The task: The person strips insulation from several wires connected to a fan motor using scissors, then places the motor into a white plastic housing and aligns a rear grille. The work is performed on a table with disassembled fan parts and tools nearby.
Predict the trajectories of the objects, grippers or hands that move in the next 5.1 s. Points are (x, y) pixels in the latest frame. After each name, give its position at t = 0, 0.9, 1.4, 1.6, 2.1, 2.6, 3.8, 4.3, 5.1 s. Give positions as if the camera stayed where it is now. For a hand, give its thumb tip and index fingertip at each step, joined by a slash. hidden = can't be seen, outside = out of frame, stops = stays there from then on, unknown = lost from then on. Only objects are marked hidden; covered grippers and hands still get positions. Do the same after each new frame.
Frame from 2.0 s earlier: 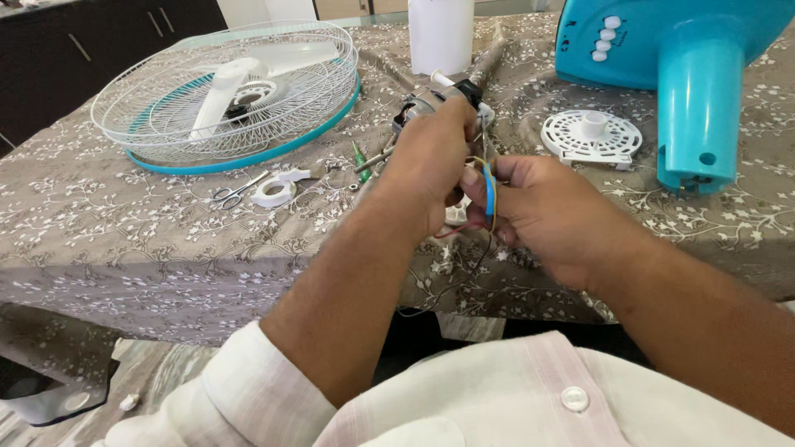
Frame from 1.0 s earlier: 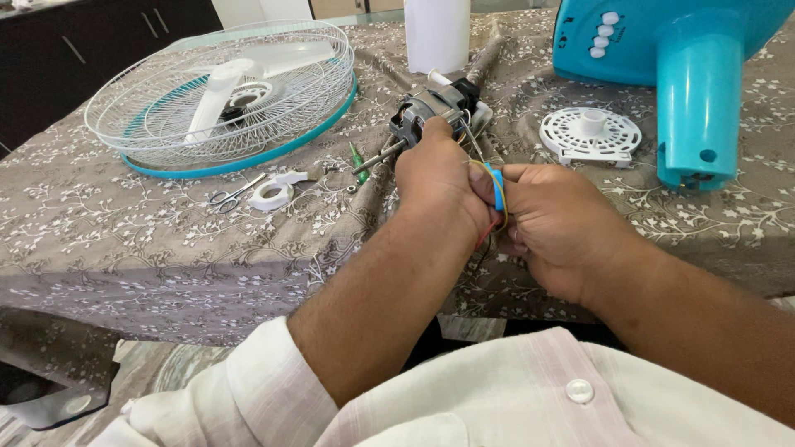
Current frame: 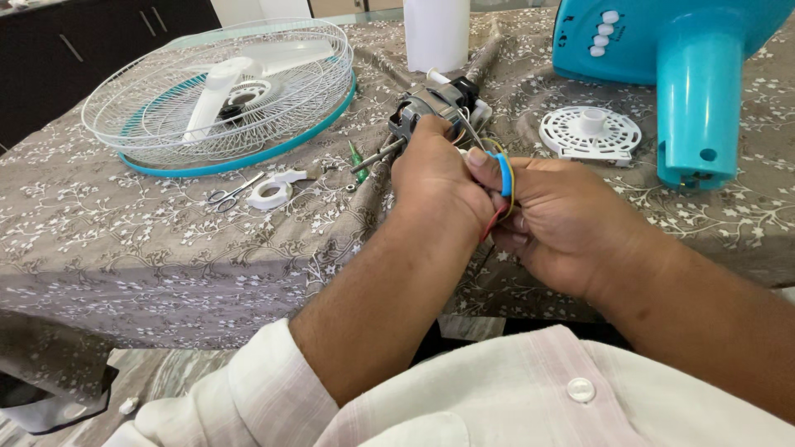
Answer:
blue-handled scissors: (503, 169) (556, 145) (553, 187) (542, 193) (536, 186) (536, 186) (546, 174) stops
colored fan motor wires: (497, 214) (495, 200) (492, 229) (489, 228) (490, 226) (492, 226) (493, 221) stops
left hand: (439, 118)/(456, 133) (420, 91)/(427, 112) (455, 90)/(457, 122) (459, 96)/(460, 125) (465, 101)/(477, 119) (464, 103)/(477, 138) (477, 142)/(474, 148) (485, 158)/(483, 163) (497, 166)/(493, 164)
right hand: (482, 152)/(481, 183) (527, 149)/(529, 165) (545, 211)/(568, 185) (556, 202)/(557, 192) (539, 203)/(548, 192) (540, 191)/(546, 183) (542, 156)/(540, 138) (498, 159)/(505, 148) (541, 124)/(525, 169)

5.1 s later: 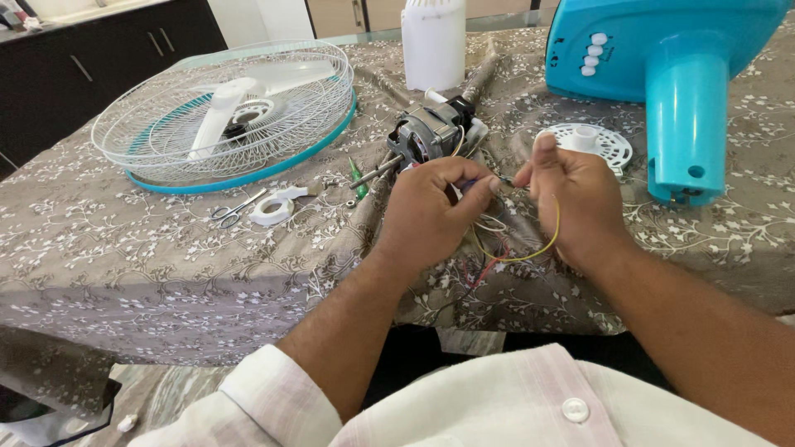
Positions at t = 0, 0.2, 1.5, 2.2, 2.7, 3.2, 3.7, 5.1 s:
left hand: (494, 186)/(490, 184) (490, 181)/(485, 182) (481, 175)/(477, 177) (485, 183)/(484, 179) (481, 173)/(477, 172) (487, 180)/(483, 178) (477, 165)/(475, 170) (434, 176)/(444, 180)
right hand: (536, 145)/(522, 187) (540, 145)/(522, 146) (525, 151)/(521, 190) (503, 176)/(504, 181) (512, 167)/(513, 150) (501, 173)/(506, 174) (524, 153)/(508, 176) (503, 183)/(507, 173)

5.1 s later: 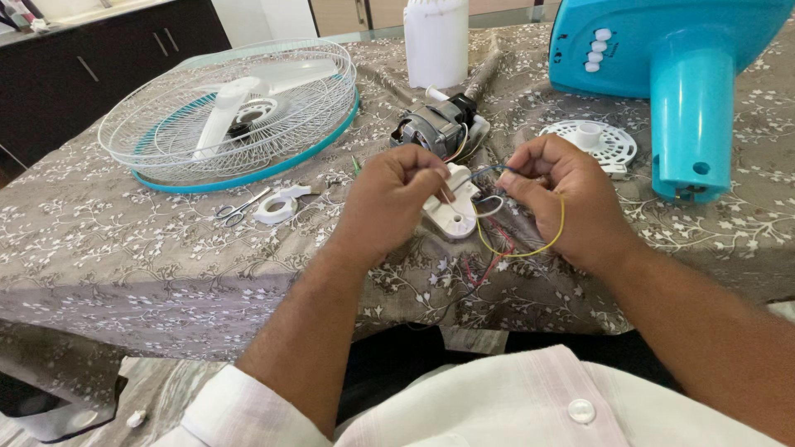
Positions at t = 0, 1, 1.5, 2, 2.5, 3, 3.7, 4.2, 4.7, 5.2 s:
colored fan motor wires: (496, 230) (497, 227) (500, 230) (500, 231) (479, 223) (475, 224) (492, 194) (499, 217) (496, 220) (511, 211)
left hand: (436, 176)/(446, 179) (409, 169)/(429, 154) (443, 190)/(467, 187) (479, 175)/(469, 143) (368, 129)/(370, 122) (379, 139)/(385, 135) (375, 158)/(373, 152) (378, 166)/(366, 159) (437, 155)/(424, 144) (508, 173)/(468, 135)
right hand: (505, 182)/(509, 172) (524, 158)/(522, 162) (520, 161)/(523, 157) (501, 185)/(494, 178) (499, 184)/(496, 183) (475, 239)/(475, 208) (522, 157)/(506, 166) (530, 162)/(520, 169) (509, 176)/(502, 170) (512, 171)/(502, 157)

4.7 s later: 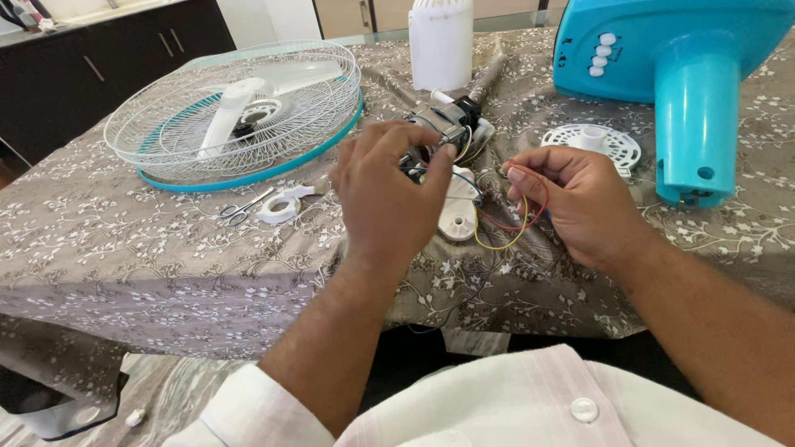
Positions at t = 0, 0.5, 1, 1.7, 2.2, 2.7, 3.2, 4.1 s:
colored fan motor wires: (503, 220) (519, 211) (509, 221) (504, 235) (505, 232) (505, 231) (497, 226) (499, 216)
left hand: (445, 154)/(432, 143) (517, 173)/(476, 134) (493, 180)/(467, 137) (514, 188)/(499, 166) (506, 191)/(493, 169) (506, 188)/(505, 175) (482, 167)/(479, 157) (488, 161)/(481, 158)
right hand: (517, 176)/(509, 170) (520, 171)/(511, 157) (523, 173)/(515, 160) (524, 182)/(512, 170) (516, 186)/(509, 174) (519, 183)/(512, 176) (509, 186)/(502, 188) (522, 161)/(498, 150)

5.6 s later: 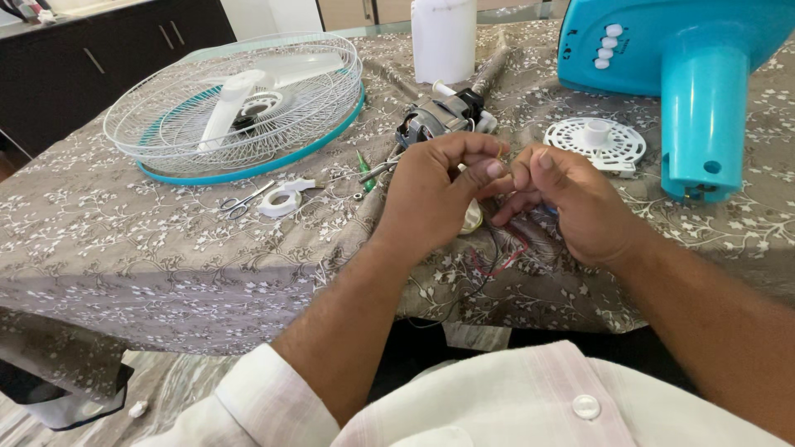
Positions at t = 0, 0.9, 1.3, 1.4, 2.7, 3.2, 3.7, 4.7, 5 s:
blue-handled scissors: (550, 198) (550, 198) (546, 189) (544, 191) (549, 166) (508, 205) (496, 208) (525, 182) (550, 168)
colored fan motor wires: (492, 223) (496, 232) (496, 232) (495, 233) (500, 234) (492, 240) (487, 238) stops
left hand: (495, 163)/(505, 150) (495, 174)/(493, 162) (494, 179)/(492, 167) (493, 178)/(492, 167) (489, 188)/(482, 187) (488, 184)/(476, 187) (480, 183)/(469, 187) (479, 180)/(468, 181) (484, 171)/(475, 172)
right hand: (546, 151)/(520, 188) (558, 168)/(580, 153) (557, 212)/(565, 180) (563, 209)/(561, 174) (527, 186)/(532, 163) (494, 233)/(508, 204) (489, 238)/(500, 210) (515, 203)/(514, 197) (541, 173)/(528, 183)

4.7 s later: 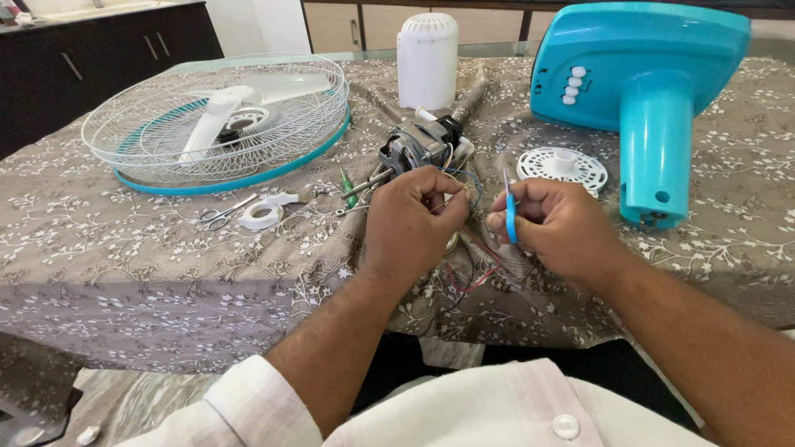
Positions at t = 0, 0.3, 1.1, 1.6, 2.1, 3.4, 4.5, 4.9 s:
blue-handled scissors: (509, 201) (535, 189) (498, 219) (497, 218) (498, 219) (505, 213) (528, 191) (574, 158)
colored fan motor wires: (475, 251) (473, 248) (470, 244) (470, 244) (470, 246) (467, 245) (480, 257) (480, 234)
left hand: (463, 197)/(453, 198) (469, 189)/(460, 190) (472, 193)/(471, 179) (474, 195)/(471, 183) (474, 190)/(467, 180) (463, 184)/(462, 179) (501, 236)/(498, 224) (476, 194)/(474, 186)
right hand: (496, 220)/(496, 215) (521, 194)/(508, 202) (487, 253)/(484, 235) (488, 253)/(490, 241) (487, 250)/(490, 245) (492, 239)/(493, 236) (510, 218)/(507, 203) (548, 177)/(551, 169)

